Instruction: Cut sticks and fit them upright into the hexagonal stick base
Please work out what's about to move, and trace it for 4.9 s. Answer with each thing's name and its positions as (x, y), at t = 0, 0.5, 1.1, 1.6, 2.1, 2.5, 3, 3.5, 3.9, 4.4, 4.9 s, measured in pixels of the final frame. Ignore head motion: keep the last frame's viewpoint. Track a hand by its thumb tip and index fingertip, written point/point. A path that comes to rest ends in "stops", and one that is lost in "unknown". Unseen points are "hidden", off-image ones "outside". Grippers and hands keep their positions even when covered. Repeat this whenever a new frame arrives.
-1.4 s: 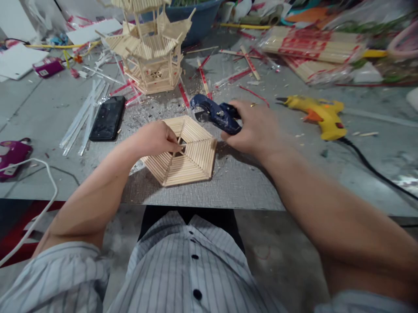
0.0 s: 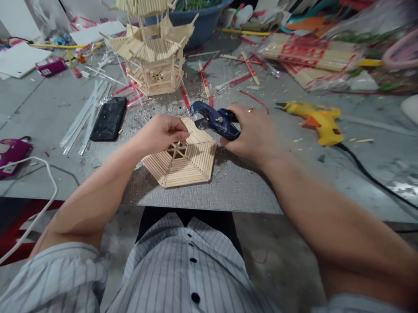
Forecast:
dark blue cutting pliers: (219, 121) (215, 129) (214, 131) (214, 131) (214, 132) (227, 111) (213, 129) (212, 129) stops
short wooden stick: (187, 132) (191, 128) (189, 130) (189, 129) (188, 131) (192, 124) (192, 128) (191, 129) (190, 130) stops
left hand: (188, 138)/(185, 142) (192, 128)/(184, 136) (194, 127)/(189, 135) (193, 131)/(184, 142) (195, 132)/(188, 140) (195, 128)/(190, 134) (193, 129)/(187, 135) (192, 133)/(186, 134) (193, 133)/(186, 134) (192, 134)/(185, 136) (188, 136)/(184, 136)
right hand: (217, 138)/(216, 115) (212, 142)/(209, 122) (212, 143)/(209, 124) (212, 143)/(212, 125) (212, 144)/(215, 130) (224, 129)/(232, 98) (213, 141)/(209, 120) (214, 143)/(210, 122) (214, 143)/(209, 123) stops

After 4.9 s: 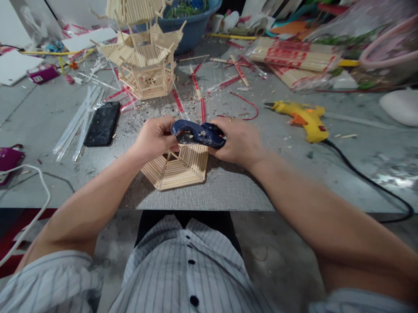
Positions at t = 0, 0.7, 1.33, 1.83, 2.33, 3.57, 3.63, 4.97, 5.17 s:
dark blue cutting pliers: (206, 134) (216, 117) (251, 63) (210, 112) (205, 122) (205, 124) stops
short wooden stick: (181, 135) (183, 131) (177, 122) (185, 109) (181, 119) (179, 123) stops
left hand: (181, 139)/(176, 139) (185, 134)/(182, 138) (179, 125)/(178, 128) (185, 113)/(178, 121) (185, 119)/(177, 129) (181, 123)/(177, 129) (182, 123)/(177, 129) (186, 124)/(185, 128) unknown
right hand: (205, 144)/(203, 128) (214, 136)/(214, 111) (262, 73)/(250, 46) (211, 127)/(208, 103) (205, 134)/(201, 113) (206, 136)/(199, 120) (206, 136)/(200, 119) (208, 139)/(203, 121) (209, 139)/(203, 123)

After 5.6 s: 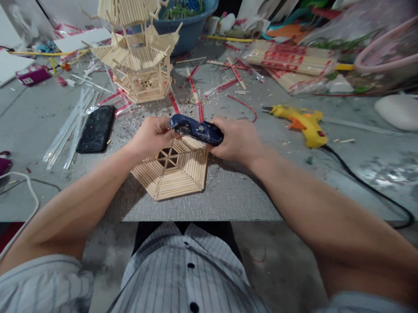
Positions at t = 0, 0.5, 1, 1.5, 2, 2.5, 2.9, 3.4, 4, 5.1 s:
dark blue cutting pliers: (204, 131) (210, 119) (208, 122) (207, 125) (206, 126) (205, 126) (204, 127) (205, 123) (209, 124) (207, 126)
short wooden stick: (175, 130) (177, 146) (173, 163) stops
left hand: (184, 131)/(178, 138) (178, 148)/(174, 153) (170, 165)/(167, 171) (173, 168)/(168, 170) (174, 166)/(169, 170) (172, 167)/(170, 168) (174, 167)/(170, 169) (171, 167)/(169, 168) (171, 167)/(167, 168) (171, 171)/(169, 168)
right hand: (207, 144)/(204, 131) (210, 133)/(210, 112) (208, 140)/(208, 115) (209, 141)/(208, 115) (207, 141)/(207, 117) (208, 142)/(207, 118) (207, 142)/(207, 120) (198, 139)/(212, 113) (198, 134)/(212, 112) (296, 135)/(316, 130)

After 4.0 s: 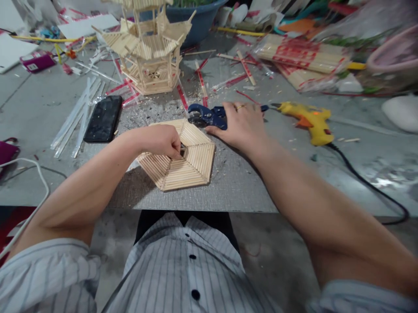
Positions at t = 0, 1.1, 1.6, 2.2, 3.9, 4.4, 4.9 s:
yellow hot glue gun: (310, 119) (302, 118) (306, 116) (312, 111) (254, 108) (250, 109) (243, 118)
short wooden stick: (181, 155) (180, 157) (180, 155) (180, 136) (179, 112) (178, 110) (178, 103)
left hand: (177, 159)/(173, 160) (177, 162)/(174, 160) (179, 160)/(173, 157) (180, 136)/(177, 140) (180, 110)/(174, 116) (180, 113)/(177, 111) (180, 105)/(174, 110)
right hand: (204, 128)/(219, 106) (301, 131)/(320, 128) (304, 130)/(319, 127) (312, 127)/(313, 127) (229, 125)/(230, 118) (227, 128)/(225, 119) (224, 131)/(224, 127)

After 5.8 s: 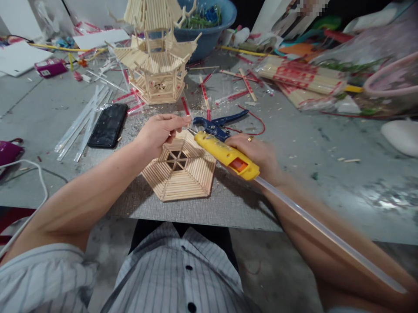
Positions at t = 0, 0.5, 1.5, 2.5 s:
yellow hot glue gun: (225, 155) (225, 155) (252, 127) (248, 128)
left hand: (190, 119)/(180, 128) (190, 120)/(182, 127) (191, 125)/(187, 131) (191, 132)/(191, 136)
right hand: (223, 154)/(221, 150) (224, 155)/(221, 152) (234, 138)/(233, 141) (239, 135)/(237, 147)

